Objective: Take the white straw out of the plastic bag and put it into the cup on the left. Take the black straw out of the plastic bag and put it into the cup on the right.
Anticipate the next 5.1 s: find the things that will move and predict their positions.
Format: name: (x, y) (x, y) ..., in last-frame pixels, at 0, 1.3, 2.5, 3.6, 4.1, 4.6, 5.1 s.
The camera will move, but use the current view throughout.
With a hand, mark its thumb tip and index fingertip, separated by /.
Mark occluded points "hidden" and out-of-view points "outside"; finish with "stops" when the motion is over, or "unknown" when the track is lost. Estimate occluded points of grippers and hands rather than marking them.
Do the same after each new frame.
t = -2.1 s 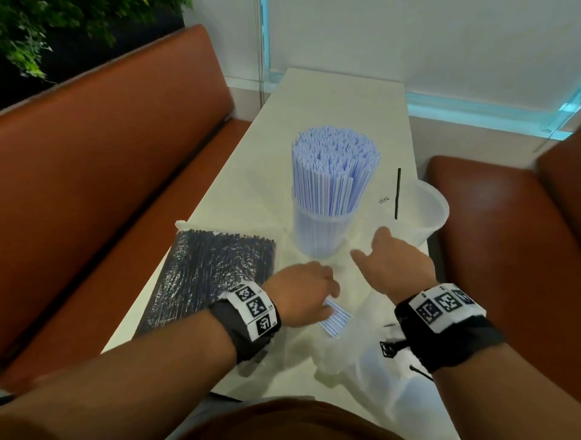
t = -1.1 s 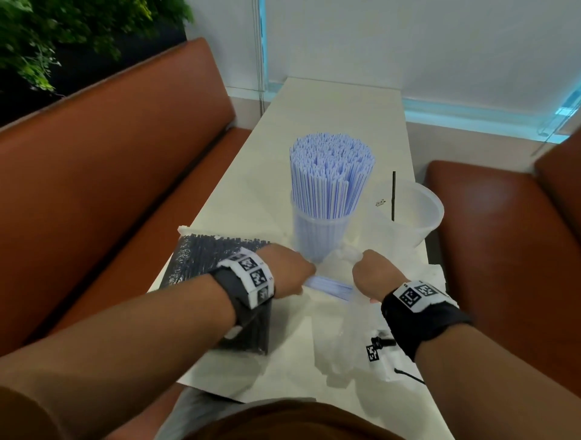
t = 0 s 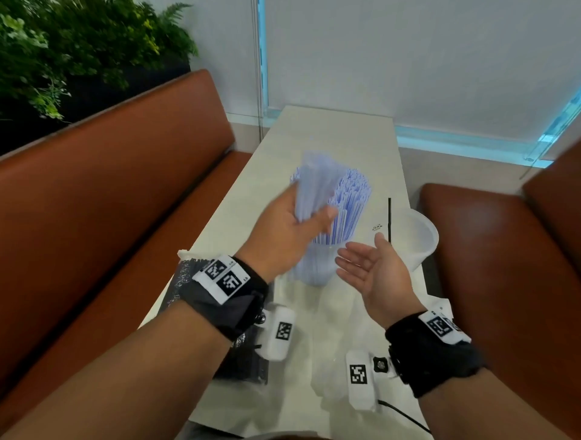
bunch of white striped straws: (313, 195) (296, 191) (311, 199) hidden hidden hidden hidden
translucent white plastic bag: (345, 345) (345, 345) (345, 345) (345, 345) (345, 345) (340, 359) (331, 344)
left hand: (332, 207)/(332, 196) (315, 166)/(313, 167) (332, 128)/(303, 103) (333, 187)/(332, 165) (342, 252)/(343, 250) (332, 283)/(334, 282) (325, 253)/(327, 246)
right hand: (375, 234)/(345, 247) (315, 280)/(319, 259) (326, 245)/(333, 252) (327, 237)/(323, 221) (362, 296)/(371, 301) (345, 302)/(354, 283) (368, 286)/(362, 286)

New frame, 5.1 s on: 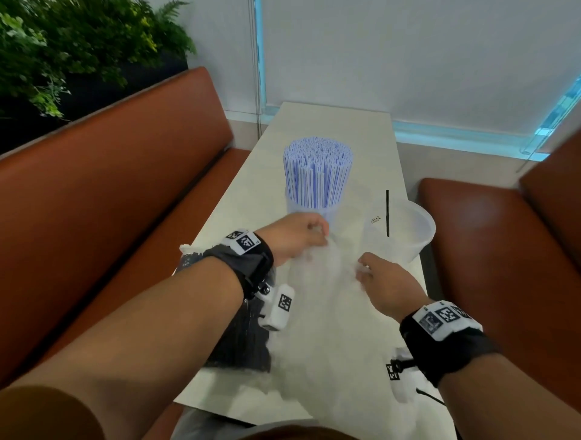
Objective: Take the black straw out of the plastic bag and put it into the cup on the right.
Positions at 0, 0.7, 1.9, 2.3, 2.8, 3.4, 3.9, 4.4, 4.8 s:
translucent white plastic bag: (331, 331) (340, 292) (335, 272) (327, 279) (323, 278) (308, 305) (321, 269) (315, 252) (316, 277)
left hand: (325, 244)/(327, 237) (308, 260)/(298, 250) (295, 257)/(291, 248) (271, 216)/(267, 216) (268, 200)/(274, 208) (252, 204)/(258, 212) (266, 240)/(267, 247) (262, 247)/(272, 237) (260, 242)/(265, 235)
right hand: (367, 276)/(361, 276) (379, 252)/(372, 259) (297, 289)/(326, 298) (322, 313)/(329, 321) (305, 305)/(318, 319) (335, 253)/(335, 261) (362, 233)/(363, 232) (351, 264)/(347, 252) (382, 238)/(362, 245)

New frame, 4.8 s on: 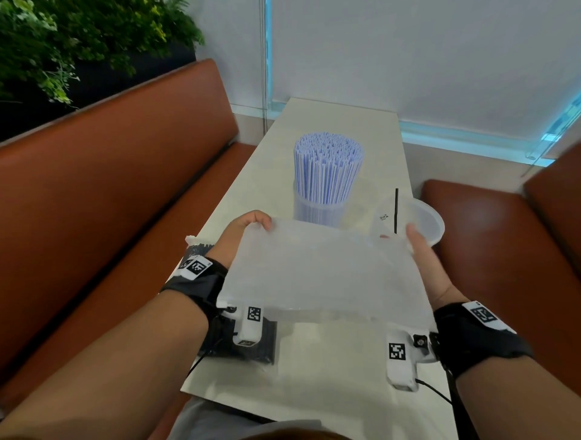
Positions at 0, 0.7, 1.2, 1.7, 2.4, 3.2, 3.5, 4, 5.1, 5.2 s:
translucent white plastic bag: (327, 270) (327, 256) (356, 314) (340, 358) stops
plastic bag of black straws: (231, 318) (231, 318) (231, 318) (231, 318) (231, 318) (223, 299) (222, 293) (299, 270) (337, 248) (332, 247)
left hand: (269, 234)/(274, 228) (281, 250)/(280, 238) (329, 321)/(327, 290) (329, 368)/(334, 305) (329, 371)/(330, 311) (232, 265)/(203, 246) (229, 261)/(193, 250) (295, 187)/(261, 177) (281, 200)/(289, 187) (286, 198)/(286, 189)
right hand: (391, 234)/(371, 241) (365, 272)/(361, 265) (381, 324)/(408, 310) (336, 376)/(347, 303) (335, 391)/(346, 313) (244, 287)/(260, 301) (242, 286)/(250, 295) (354, 215)/(344, 214) (319, 206)/(313, 207) (307, 200)/(306, 202)

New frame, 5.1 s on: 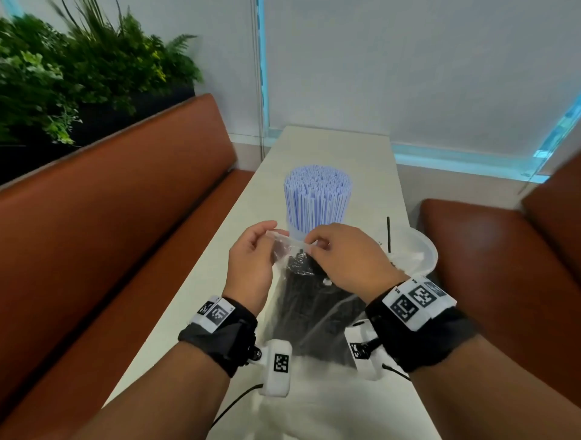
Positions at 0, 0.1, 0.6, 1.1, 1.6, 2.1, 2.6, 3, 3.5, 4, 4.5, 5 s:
plastic bag of black straws: (313, 304) (310, 304) (310, 303) (321, 304) (320, 313) (320, 313) (319, 313) (320, 316) (326, 312) (326, 315) (314, 313) (315, 314)
left hand: (271, 236)/(278, 224) (276, 234)/(276, 225) (264, 231)/(272, 233) (254, 232)/(260, 234) (297, 254)/(301, 245) (294, 252)/(295, 250) (302, 257)/(299, 254) (295, 257)/(291, 266) (291, 260)/(309, 255) (294, 261)/(300, 261) (304, 278)/(305, 247) (296, 285)/(296, 267)
right hand: (309, 243)/(303, 242) (296, 237)/(295, 238) (306, 233)/(308, 241) (392, 252)/(393, 257) (349, 251)/(350, 260) (346, 244)/(353, 258) (339, 246)/(344, 253) (341, 267)/(344, 244) (345, 250)/(341, 259) (353, 279)/(349, 279) (343, 289)/(341, 265) (359, 280)/(368, 274)

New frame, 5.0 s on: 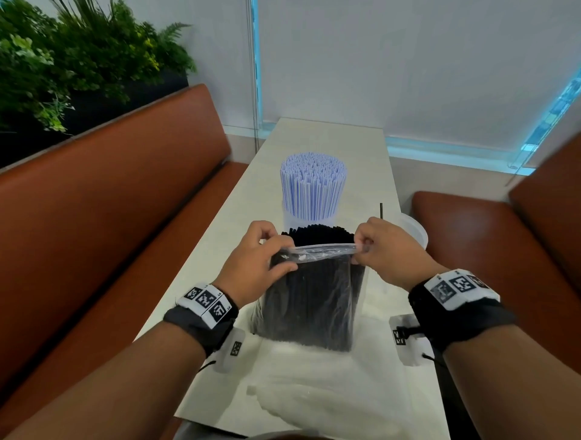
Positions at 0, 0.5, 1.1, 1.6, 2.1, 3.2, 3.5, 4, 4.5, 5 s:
plastic bag of black straws: (310, 292) (312, 297) (308, 299) (309, 300) (308, 302) (335, 342) (344, 351) (344, 353) (343, 346) (337, 343)
left hand: (293, 266)/(292, 249) (286, 270)/(299, 255) (288, 261)/(300, 252) (287, 284)/(297, 279) (291, 304)/(285, 274) (304, 302)/(302, 306) (327, 324)/(326, 300) (322, 312)/(327, 301) (319, 296)/(320, 292) (257, 282)/(260, 278)
right hand: (352, 261)/(361, 254) (363, 268)/(360, 266) (336, 280)/(345, 269) (341, 287)/(332, 284) (328, 325)/(337, 301) (315, 319)/(333, 312) (350, 323)/(339, 311) (338, 302)/(336, 300) (345, 295)/(335, 299) (350, 296)/(336, 300)

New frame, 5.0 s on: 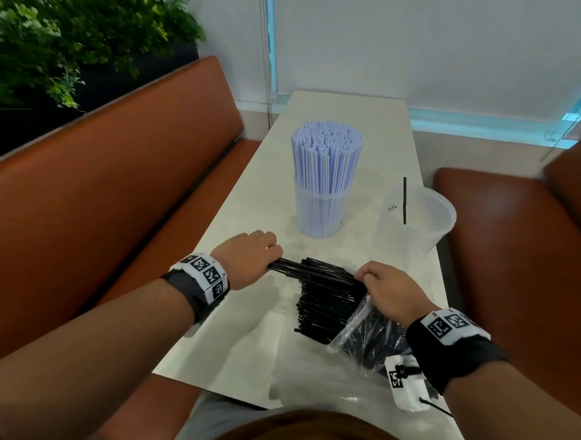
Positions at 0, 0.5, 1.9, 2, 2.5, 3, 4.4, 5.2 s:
bunch of black straws: (304, 270) (313, 236) (333, 187) (320, 173) (333, 186) (323, 172) (368, 217) (368, 217)
left hand: (272, 260)/(276, 255) (274, 249)/(283, 243) (341, 150)/(337, 151) (329, 141)/(323, 146) (349, 170)/(351, 171) (326, 114)/(320, 132) (362, 217)/(359, 218) (342, 282)/(346, 271)
right hand: (369, 275)/(354, 279) (390, 218)/(370, 217) (389, 206)/(351, 223) (405, 213)/(363, 222) (332, 238)/(343, 245) (371, 237)/(397, 206) (341, 274)/(371, 288) (361, 270)/(362, 276)

